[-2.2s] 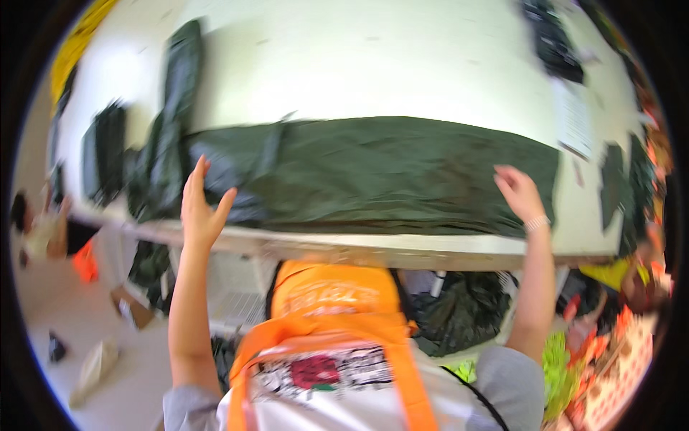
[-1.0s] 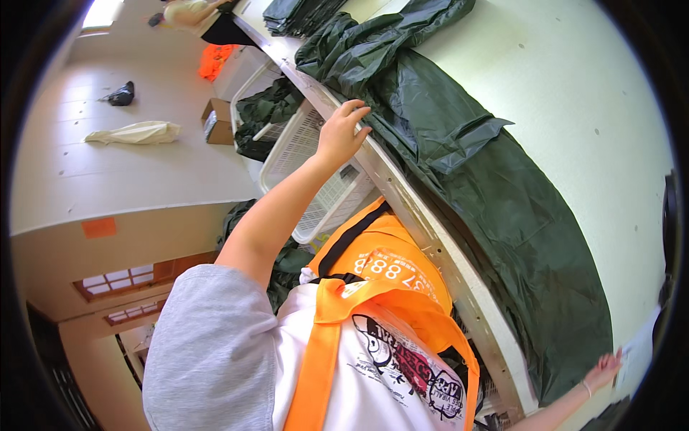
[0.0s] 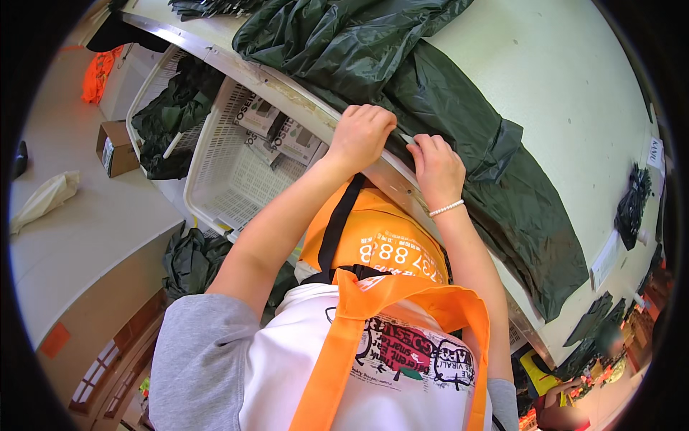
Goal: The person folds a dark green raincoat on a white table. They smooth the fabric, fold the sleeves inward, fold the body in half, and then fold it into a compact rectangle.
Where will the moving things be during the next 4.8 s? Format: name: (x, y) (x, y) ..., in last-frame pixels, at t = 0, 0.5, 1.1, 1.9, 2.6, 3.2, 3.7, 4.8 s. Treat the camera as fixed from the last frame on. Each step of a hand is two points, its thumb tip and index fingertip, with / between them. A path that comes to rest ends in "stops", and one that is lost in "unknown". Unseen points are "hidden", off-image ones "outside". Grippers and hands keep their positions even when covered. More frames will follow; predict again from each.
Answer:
dark green raincoat: (452, 124) (490, 176) (490, 176) (399, 56) (370, 54) (411, 107) (460, 128) (490, 178)
left hand: (390, 125)/(388, 123) (294, 218)/(280, 218) (306, 177)/(293, 171) (281, 46)/(311, 19) (296, 40)/(295, 29) outside (404, 41)/outside (473, 155)/(486, 116)
right hand: (409, 148)/(419, 145) (578, 273)/(581, 274) (599, 258)/(602, 254) outside unknown

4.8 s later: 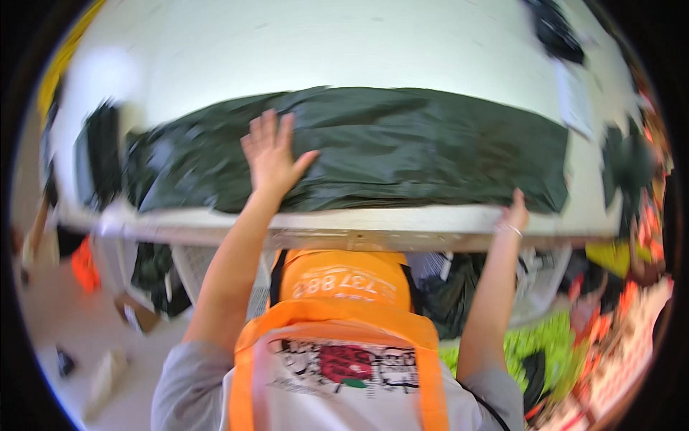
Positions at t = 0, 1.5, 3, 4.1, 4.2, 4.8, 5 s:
dark green raincoat: (355, 149) (238, 122) (222, 152) (257, 167) stops
pink thread snips: hidden hidden hidden (572, 181) (572, 181) (548, 112) (472, 67)
left hand: (312, 151)/(287, 114) (341, 136)/(331, 118) (143, 158)/(137, 154) (134, 175)/(119, 168) (136, 181)/(121, 171) (142, 163)/(128, 155) (144, 145)/(136, 138)
right hand: (516, 189)/(517, 193) (322, 67)/(332, 73) (215, 133)/(202, 120) (554, 182)/(564, 176) (557, 187)/(565, 182) (549, 118)/(549, 112) (479, 75)/(477, 65)

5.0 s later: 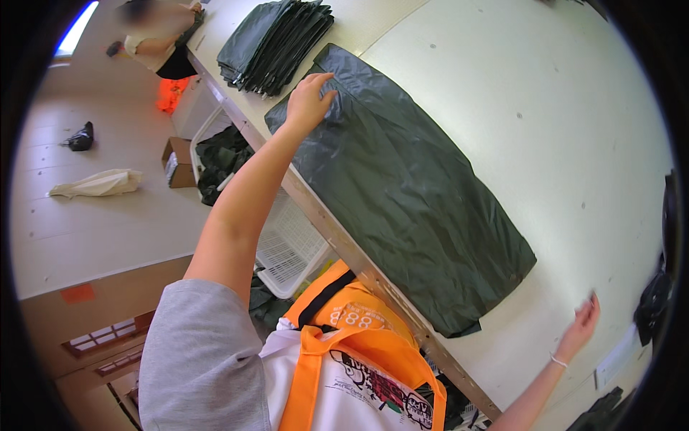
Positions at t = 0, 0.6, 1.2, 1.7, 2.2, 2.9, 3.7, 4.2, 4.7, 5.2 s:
dark green raincoat: (407, 194) (382, 173) (374, 166) (373, 159) (370, 159) (354, 150) (372, 146) (388, 141) (334, 135) (402, 169)
pink thread snips: (591, 301) (354, 88) (357, 92) (547, 154) (543, 167) stops
left hand: (334, 93)/(331, 78) (347, 93)/(347, 91) (353, 94)/(350, 91) (252, 159)/(257, 169) (336, 62)/(330, 63) (300, 98)/(297, 100) (305, 129)/(318, 126) (327, 124)/(317, 114) (286, 146)/(294, 144) (324, 134)/(333, 156)
right hand: (588, 306)/(594, 296) (370, 101)/(372, 91) (370, 103)/(369, 93) (548, 153)/(555, 147) (360, 118)/(365, 109) (363, 97)/(367, 90) (362, 79)/(371, 81) (379, 68)/(374, 47) (361, 55)/(379, 45) (399, 85)/(423, 92)

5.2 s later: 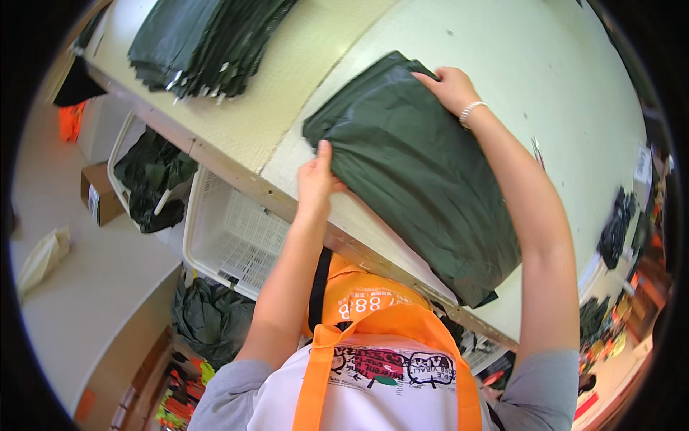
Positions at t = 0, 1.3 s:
dark green raincoat: (420, 172) (446, 200)
left hand: (324, 143)/(336, 166) (493, 237)/(512, 200)
right hand: (414, 75)/(438, 84) (509, 257)/(512, 258)

